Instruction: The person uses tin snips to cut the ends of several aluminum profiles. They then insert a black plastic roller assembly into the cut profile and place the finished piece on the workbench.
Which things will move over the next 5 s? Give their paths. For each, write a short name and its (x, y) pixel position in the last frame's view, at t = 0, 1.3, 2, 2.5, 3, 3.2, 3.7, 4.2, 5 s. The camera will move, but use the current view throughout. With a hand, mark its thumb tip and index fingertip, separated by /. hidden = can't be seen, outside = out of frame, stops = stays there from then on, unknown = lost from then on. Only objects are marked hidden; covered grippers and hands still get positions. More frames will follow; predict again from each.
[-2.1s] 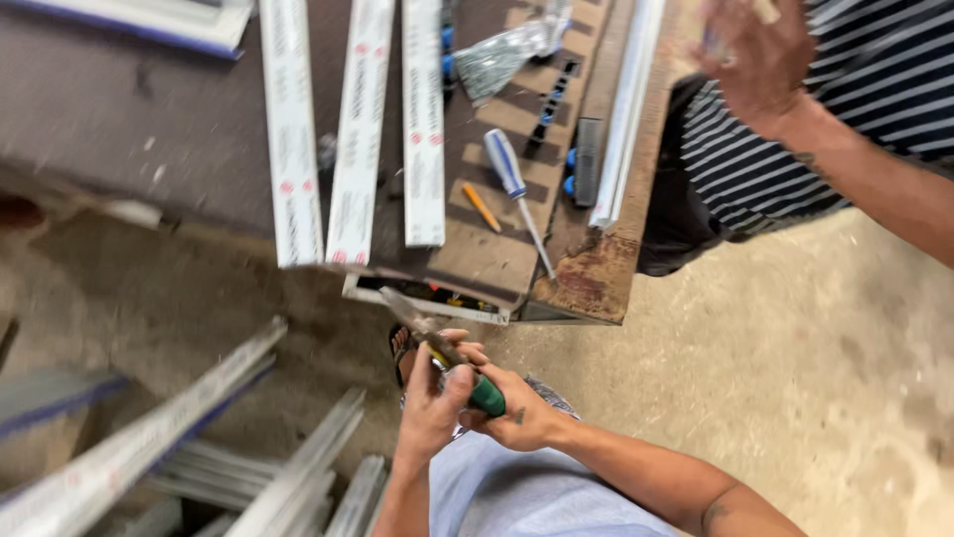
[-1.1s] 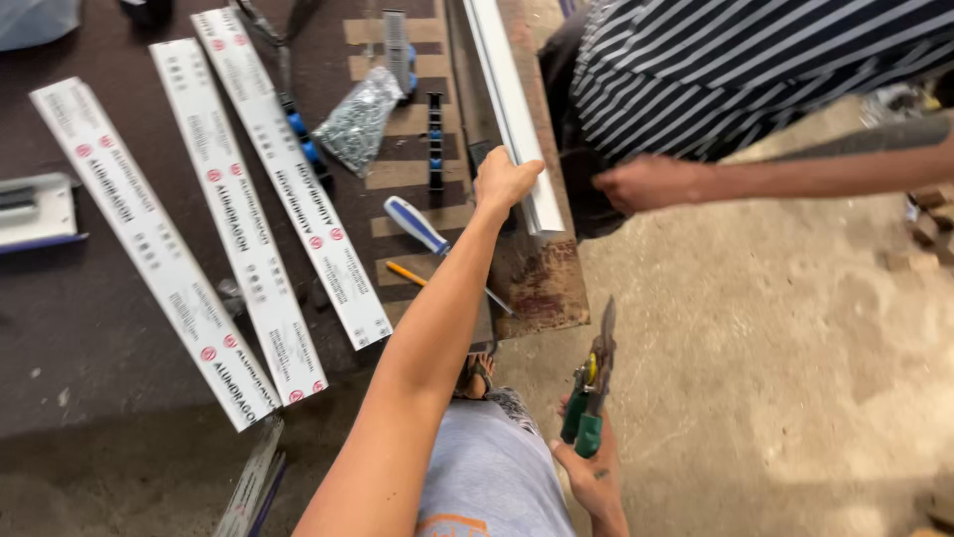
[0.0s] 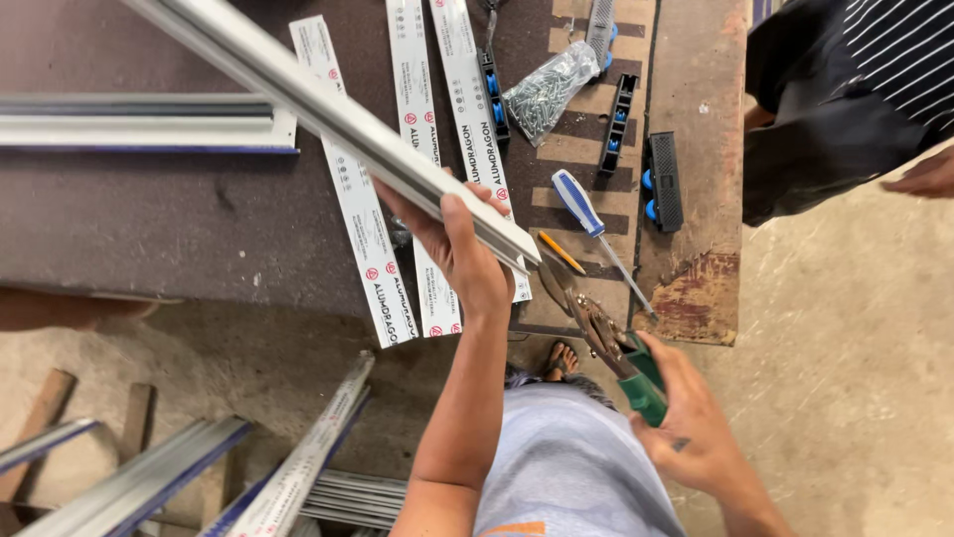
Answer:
green-handled tin snips: (602, 334) (643, 291) (646, 289) (634, 299) (639, 304) (638, 303) (633, 302) (647, 311) (668, 310)
white aluminum profile with one plain face: (328, 116) (288, 228) (302, 267) (300, 247) (307, 254) (308, 255) (312, 247) (273, 235) outside
left hand: (452, 201)/(375, 181) (476, 268)/(363, 277) (489, 291)/(370, 307) (469, 276)/(357, 292) (471, 278)/(348, 303) (475, 278)/(350, 302) (483, 278)/(357, 299) (439, 266)/(321, 281) (364, 47)/outside
right hand: (638, 419)/(644, 333) (722, 299)/(741, 236) (691, 294)/(729, 250) (698, 314)/(719, 249) (697, 354)/(725, 260) (700, 351)/(717, 266) (703, 330)/(714, 267) (710, 334)/(724, 276) (641, 369)/(675, 302)

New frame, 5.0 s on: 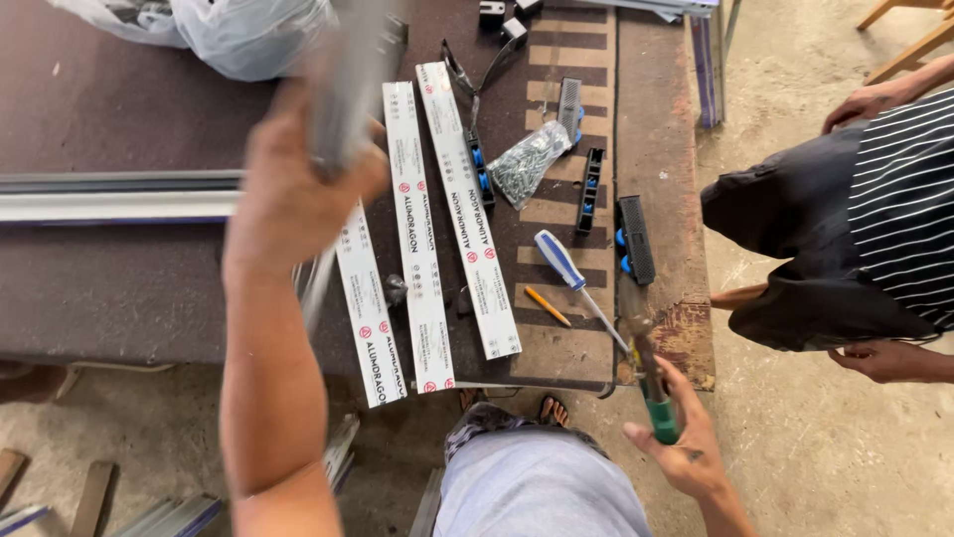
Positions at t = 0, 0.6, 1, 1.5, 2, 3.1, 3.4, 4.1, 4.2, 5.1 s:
green-handled tin snips: (648, 373) (611, 274) (584, 288) (628, 326) (645, 394) (634, 374) (636, 371) (643, 380) (643, 381) (661, 388)
white aluminum profile with one plain face: (346, 104) (388, 231) (419, 211) (411, 206) (366, 209) (342, 279) (342, 294) (352, 278) (354, 284) (346, 246)
left hand: (379, 155)/(360, 70) (434, 282)/(480, 278) (466, 233)/(470, 211) (477, 261)/(433, 238) (473, 280)/(391, 262) (470, 323)/(374, 312) (463, 324)/(362, 320) (471, 318)/(373, 317) (475, 319)/(373, 317) (444, 286)/(358, 277)
right hand: (628, 432)/(654, 365) (600, 364)/(584, 323) (561, 377)/(557, 338) (617, 402)/(632, 333) (714, 458)/(720, 370) (725, 375)/(709, 336) (733, 372)/(704, 326) (726, 422)/(715, 340) (732, 416)/(717, 342) (727, 436)/(734, 367)

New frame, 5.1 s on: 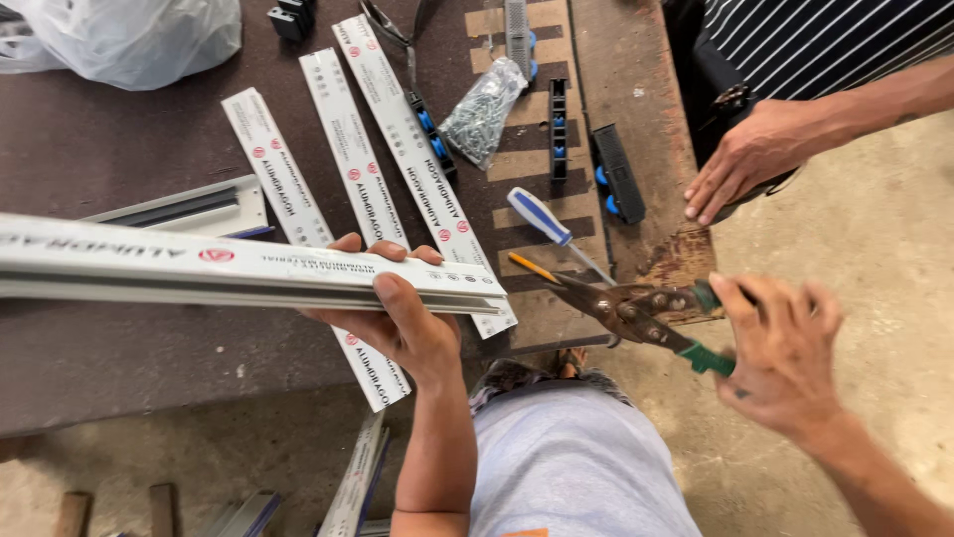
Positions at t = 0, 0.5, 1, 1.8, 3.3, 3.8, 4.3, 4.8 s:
green-handled tin snips: (644, 315) (692, 375) (723, 375) (645, 355) (479, 379) (442, 391) stops
white aluminum profile with one plain face: (231, 272) (567, 128) (611, 72) (655, 70) hidden hidden hidden hidden
white aluminum profile with peeling printed film: (419, 172) (419, 172) (419, 172) (390, 194) outside outside outside outside
left hand: (377, 277)/(280, 287) (642, 212)/(578, 186) (670, 177)/(621, 148) (451, 242)/(430, 224) (238, 406)/(202, 353) (255, 429)/(198, 381) (235, 453)/(177, 404) (250, 442)/(189, 402)
right hand: (717, 348)/(716, 280) (666, 438)/(706, 377) (683, 431)/(727, 365) (668, 418)/(656, 346) (577, 417)/(509, 327) (512, 364)/(473, 330) (516, 359)/(470, 320) (506, 357)/(476, 334)

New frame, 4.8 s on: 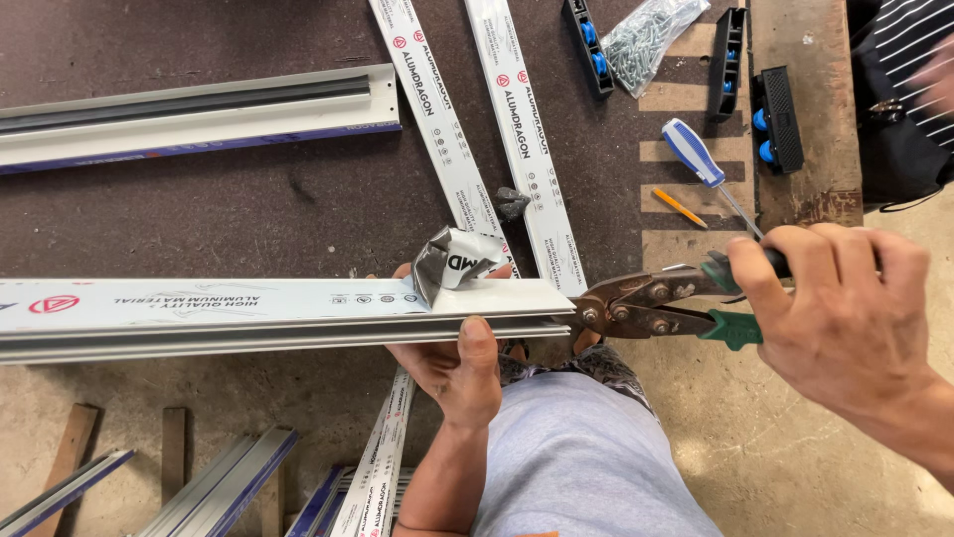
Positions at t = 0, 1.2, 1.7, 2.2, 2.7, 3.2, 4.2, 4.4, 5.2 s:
white aluminum profile with peeling printed film: (268, 316) (271, 374) (262, 377) (264, 371) (266, 389) (258, 373) (262, 358) (265, 366) (267, 372)
left hand: (479, 324)/(382, 279) (492, 341)/(347, 317) (485, 340)/(343, 323) (477, 328)/(333, 315) (471, 340)/(310, 331) (469, 340)/(319, 330) (468, 333)/(325, 309) (466, 331)/(319, 316) (475, 331)/(323, 325)
right hand: (763, 272)/(742, 242) (747, 283)/(733, 227) (744, 265)/(732, 242) (712, 298)/(728, 238) (742, 307)/(726, 237) (741, 290)/(727, 237) (753, 312)/(732, 238) (755, 314)/(735, 234) (754, 305)/(727, 236)

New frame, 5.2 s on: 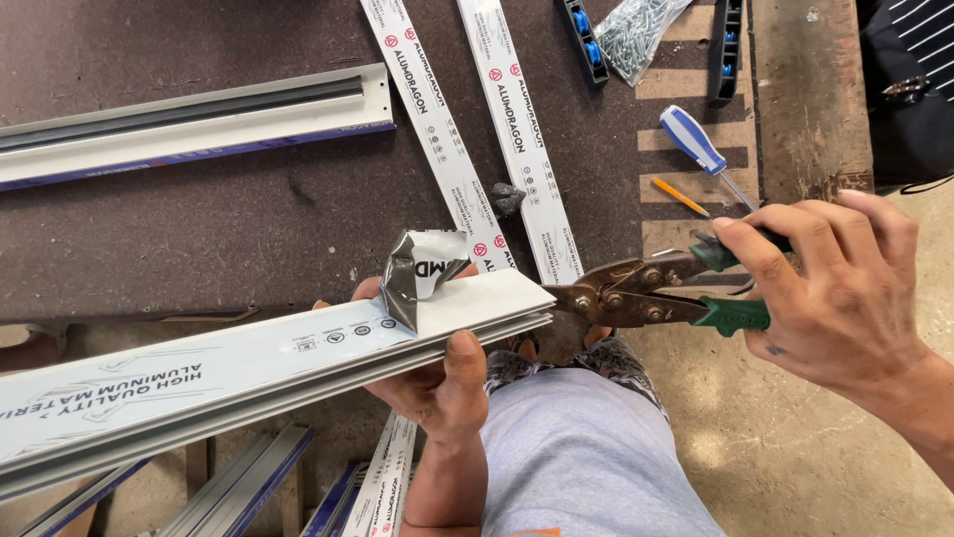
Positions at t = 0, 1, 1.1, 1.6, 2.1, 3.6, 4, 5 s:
green-handled tin snips: (650, 292) (689, 293) (686, 295) (671, 293) (750, 173) (674, 299) (670, 292) (646, 272)
white aluminum profile with peeling printed film: (261, 376) (247, 314) (223, 301) (179, 95) (401, 260) (206, 264) (222, 309) (232, 348)
left hand: (462, 332)/(310, 331) (437, 317)/(319, 277) (445, 322)/(326, 255) (299, 245)/(283, 191) (329, 282)/(365, 236) (426, 281)/(392, 228) (470, 306)/(386, 245) (471, 321)/(379, 263)
right hand: (752, 296)/(722, 227) (748, 326)/(754, 254) (731, 348)/(742, 273) (648, 348)/(665, 290) (668, 262)/(688, 205) (759, 332)/(755, 249) (784, 317)/(754, 228) (742, 224)/(726, 179)

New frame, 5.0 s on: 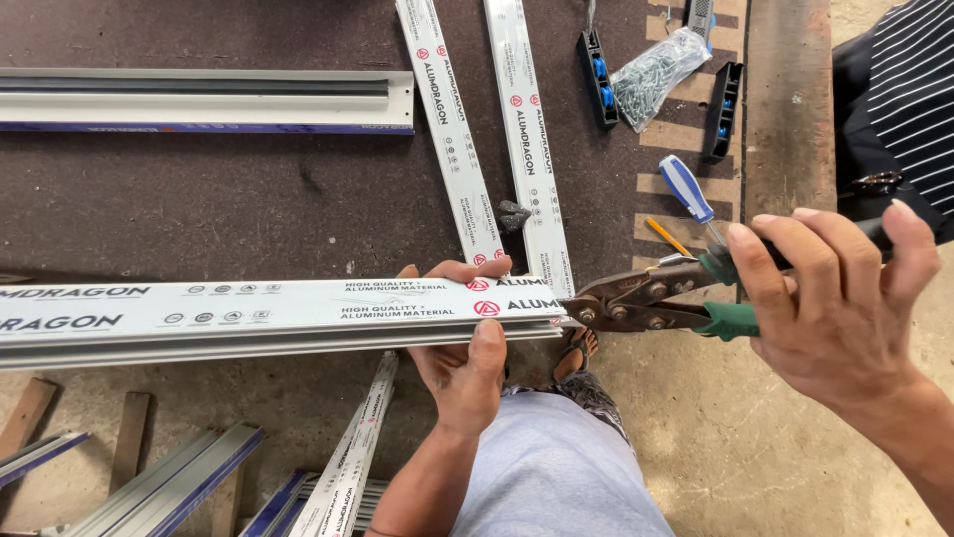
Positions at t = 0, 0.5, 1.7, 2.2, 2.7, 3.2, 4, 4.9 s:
green-handled tin snips: (651, 301) (643, 292) (623, 288) (647, 306) (644, 302) (638, 297) (674, 370) (680, 380)
white aluminum profile with peeling printed film: (261, 318) (248, 318) (252, 326) (257, 324) (262, 335) (266, 335) (360, 137) (584, 166)
left hand: (493, 323)/(408, 259) (478, 318)/(396, 261) (478, 310)/(391, 263) (472, 311)/(382, 258) (488, 315)/(387, 258) (491, 313)/(392, 260) (571, 325)/(525, 268) (561, 267)/(520, 203)
right hand: (741, 268)/(733, 226) (740, 284)/(718, 218) (708, 250)/(708, 227) (755, 320)/(727, 245) (762, 322)/(726, 241) (751, 284)/(721, 240) (666, 430)/(696, 371) (656, 443)/(687, 388)

